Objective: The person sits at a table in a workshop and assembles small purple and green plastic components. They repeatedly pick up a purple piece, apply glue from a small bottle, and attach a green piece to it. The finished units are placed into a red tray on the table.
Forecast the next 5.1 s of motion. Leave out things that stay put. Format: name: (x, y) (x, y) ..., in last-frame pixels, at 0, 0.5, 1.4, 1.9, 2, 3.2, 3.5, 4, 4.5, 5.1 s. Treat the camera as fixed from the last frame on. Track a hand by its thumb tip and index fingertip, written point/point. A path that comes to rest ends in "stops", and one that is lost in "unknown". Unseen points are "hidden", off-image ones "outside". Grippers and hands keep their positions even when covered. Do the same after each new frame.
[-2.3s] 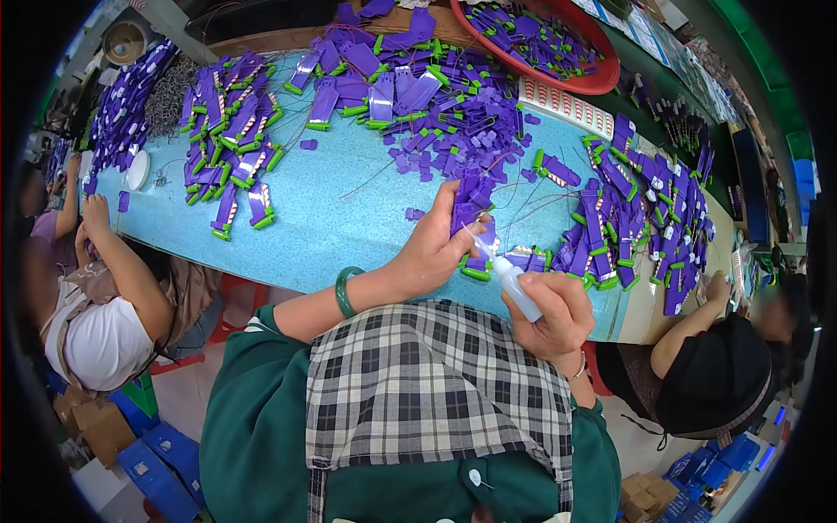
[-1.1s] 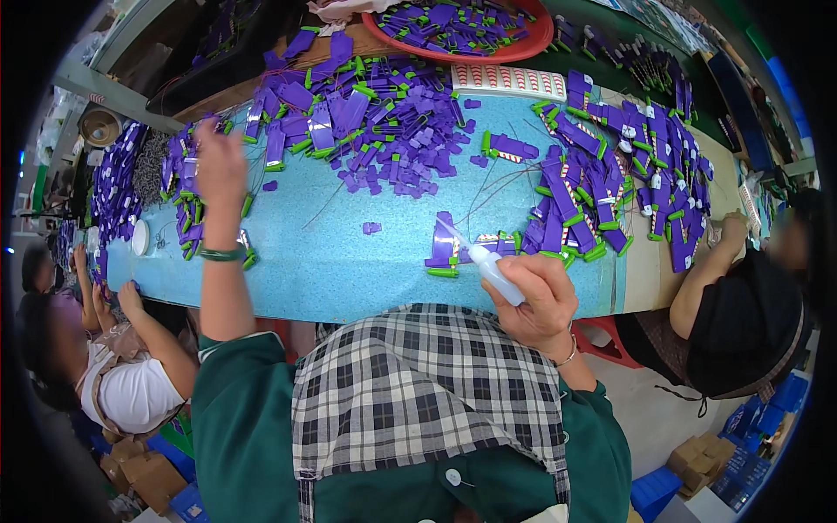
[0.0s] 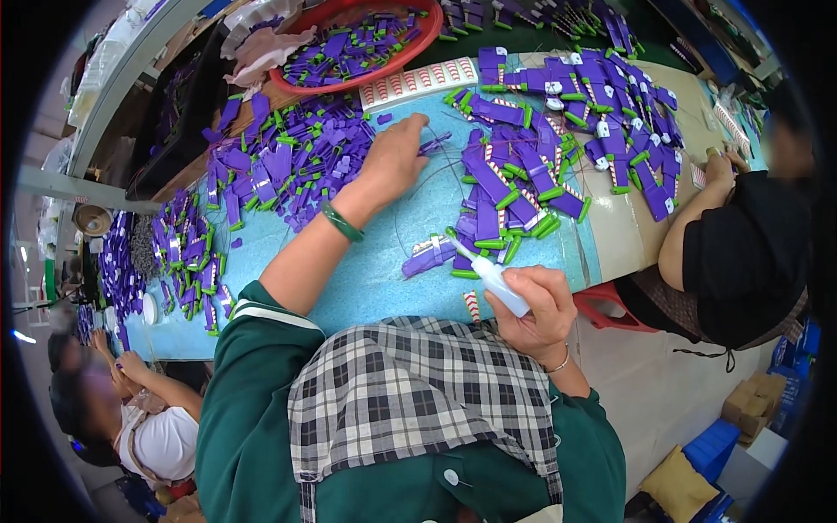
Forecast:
small white glue bottle: (498, 285) (556, 284) (455, 289) (401, 296) (387, 296) (380, 266) (375, 272) (376, 276) (372, 278) (371, 282)
bunch of purple and green wired parts: (429, 145) (446, 256) (306, 277) (323, 280) (322, 280) (343, 259) (351, 256) (326, 264) (329, 261) (335, 251)
left hand: (425, 156)/(424, 131) (441, 288)/(444, 267) (319, 306)/(309, 289) (331, 294)/(310, 270) (331, 291)/(313, 270) (352, 270)/(356, 240) (360, 271)/(360, 242) (326, 259)/(340, 228) (337, 264)/(338, 232) (348, 264)/(342, 235)
right hand: (485, 290)/(505, 274) (533, 286)/(570, 272) (444, 296)/(458, 278) (400, 301)/(392, 283) (388, 300)/(375, 283) (382, 271)/(368, 253) (378, 275)/(360, 257) (382, 280)/(362, 261) (377, 281)/(357, 263) (376, 286)/(361, 271)

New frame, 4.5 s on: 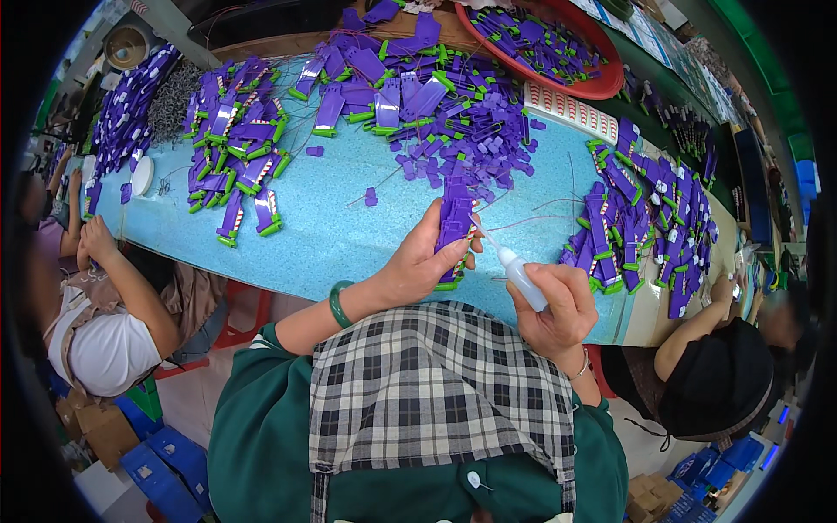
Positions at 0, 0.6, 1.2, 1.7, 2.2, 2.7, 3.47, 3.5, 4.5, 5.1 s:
small white glue bottle: (522, 278) (514, 280) (509, 286) (508, 292) (501, 286) (514, 279) (572, 328) (575, 329) (577, 325) (571, 320)
bunch of purple and green wired parts: (454, 233) (458, 224) (450, 228) (452, 210) (448, 213) (227, 71) hidden hidden hidden hidden
bunch of purple and green wired parts: hidden hidden hidden hidden hidden hidden hidden hidden (495, 230) (470, 230)
left hand: (469, 243)/(473, 208) (470, 245)/(472, 212) (465, 236)/(470, 204) (463, 231)/(460, 198) (459, 230)/(458, 199) (240, 73)/(226, 61) (587, 248)/(593, 234) (599, 248)/(607, 233) (497, 237)/(514, 206) (460, 242)/(462, 222)
right hand: (510, 279)/(529, 263) (506, 283)/(522, 269) (499, 290)/(514, 273) (499, 296)/(513, 279) (494, 290)/(506, 274) (505, 282)/(520, 270) (551, 324)/(586, 321) (555, 327)/(590, 324) (557, 324)/(589, 319) (552, 319)/(583, 313)

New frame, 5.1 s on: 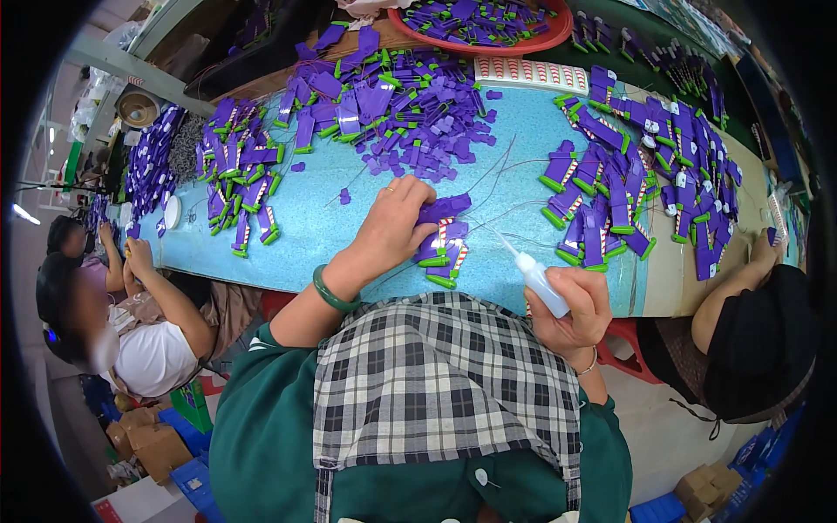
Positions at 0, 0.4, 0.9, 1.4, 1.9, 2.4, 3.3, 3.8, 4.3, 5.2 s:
small white glue bottle: (541, 284) (550, 283) (526, 273) (484, 267) (473, 243) (472, 228) (466, 231) (467, 236) (467, 241) (453, 248)
bunch of purple and green wired parts: (439, 211) (458, 245) (409, 238) (412, 242) (406, 218) (419, 219) (429, 215) (407, 209) (409, 205) (398, 202)
left hand: (433, 223)/(429, 203) (450, 254)/(452, 236) (400, 254)/(394, 237) (401, 262)/(401, 236) (414, 230)/(423, 206) (424, 233)/(439, 207) (430, 236)/(437, 207) (410, 220)/(423, 192) (417, 222)/(421, 192) (403, 208)/(412, 185)
right hand: (524, 286)/(549, 272) (531, 284)/(555, 270) (512, 276)/(532, 259) (474, 271)/(484, 248) (464, 249)/(470, 225) (468, 235)/(468, 206) (462, 237)/(461, 212) (464, 242)/(463, 218) (462, 244)/(463, 220) (450, 254)/(448, 228)

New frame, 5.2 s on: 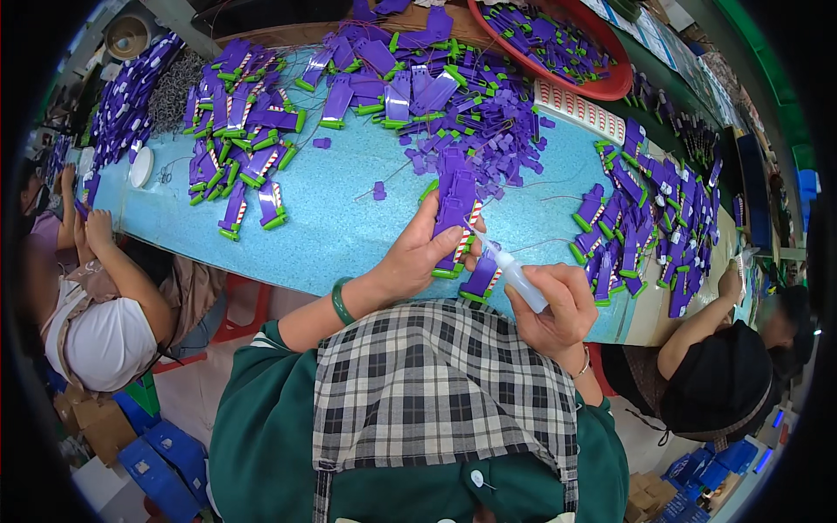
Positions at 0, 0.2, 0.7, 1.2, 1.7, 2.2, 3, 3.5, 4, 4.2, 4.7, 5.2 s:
small white glue bottle: (521, 281) (518, 280) (516, 284) (513, 278) (529, 277) (571, 300) (580, 315) (604, 329) (591, 318) (583, 317) (563, 308) (563, 278)
bunch of purple and green wired parts: (454, 216) (458, 217) (459, 202) (459, 201) (220, 54) hidden hidden hidden hidden hidden hidden hidden
bunch of purple and green wired parts: hidden hidden hidden hidden hidden hidden (427, 210) (605, 225) (503, 237) (498, 228) (484, 233) (497, 247)
left hand: (462, 225)/(468, 199) (466, 234)/(471, 203) (465, 228)/(462, 190) (463, 226)/(461, 189) (226, 66)/(213, 54) (480, 256)/(473, 222) (424, 225)/(428, 204) (601, 240)/(607, 224) (492, 263)/(494, 245) (485, 254)/(487, 232) (482, 253)/(482, 228) (512, 259)/(518, 240)
right hand: (507, 283)/(527, 265) (504, 283)/(523, 266) (507, 286)/(523, 270) (503, 279)/(522, 261) (515, 278)/(538, 262) (551, 296)/(585, 291) (563, 312)/(595, 309) (586, 324)/(619, 326) (572, 314)/(604, 312) (564, 314)/(597, 309) (546, 307)/(575, 298) (549, 281)/(573, 268)

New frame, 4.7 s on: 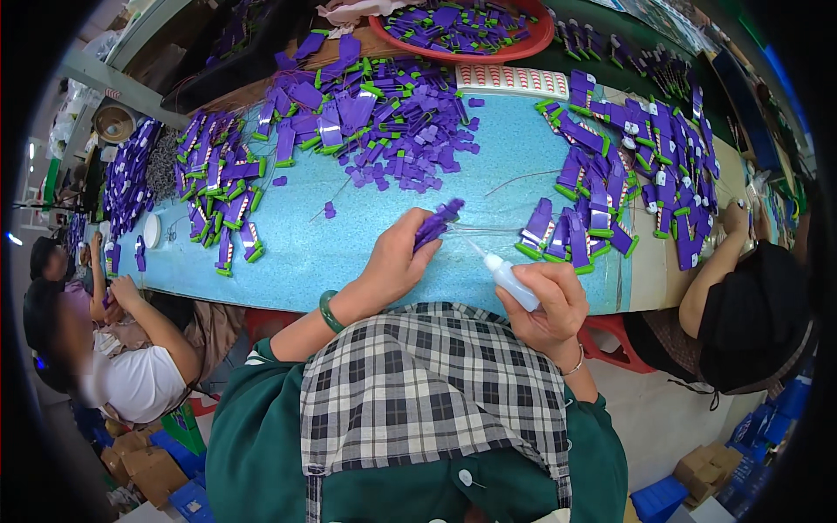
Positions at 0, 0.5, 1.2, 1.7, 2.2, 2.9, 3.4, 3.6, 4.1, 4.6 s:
small white glue bottle: (511, 281) (503, 249) (497, 251) (493, 249) (486, 258) (482, 266) (482, 267) (480, 267) stops
bunch of purple and green wired parts: (434, 226) (439, 236) (440, 232) (442, 229) (428, 229) (437, 219) (411, 219) (414, 218) (416, 209) (411, 207)
left hand: (436, 246)/(432, 222) (452, 243)/(463, 224) (451, 246)/(455, 220) (450, 250)/(455, 224) (440, 238)/(453, 217) (444, 241)/(449, 213) (424, 223)/(430, 190) (429, 230)/(432, 192) (430, 226)/(426, 195) (424, 223)/(420, 192)
right hand: (499, 284)/(517, 266) (495, 256)/(505, 234) (489, 257)/(500, 236) (486, 255)/(494, 233) (479, 265)/(484, 243) (474, 272)/(479, 251) (475, 273)/(482, 251) (472, 274)/(479, 253) (470, 278)/(477, 256) (470, 271)/(472, 251)

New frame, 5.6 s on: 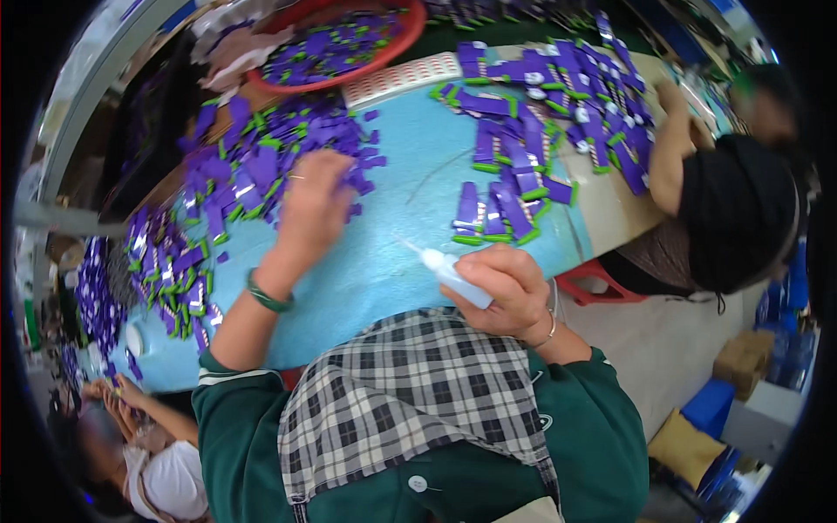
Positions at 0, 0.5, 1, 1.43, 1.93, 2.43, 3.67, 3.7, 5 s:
small white glue bottle: (456, 278) (511, 280) (513, 273) (526, 267) (534, 277) (505, 282) (521, 262) (519, 262) (529, 263)
heap of purple and green wing parts: (510, 174) (518, 173) (439, 223) (424, 230) (411, 234) (351, 267) (355, 260) stops
bunch of purple and green wired parts: hidden hidden hidden hidden hidden (390, 170) (397, 137) (391, 144) (364, 143)
left hand: (346, 191)/(346, 158) (554, 221)/(574, 181) (453, 283)/(464, 251) (499, 172)/(514, 150) (492, 233)/(516, 196) (415, 295)/(433, 276) (388, 137)/(392, 126) (379, 146)/(384, 132) (360, 157)/(360, 138)
right hand: (441, 282)/(459, 266) (491, 285)/(520, 269) (495, 279)/(522, 260) (507, 273)/(536, 255) (516, 280)/(545, 265) (488, 287)/(508, 271) (502, 268)/(525, 249) (501, 268)/(525, 249) (510, 270)/(536, 250)

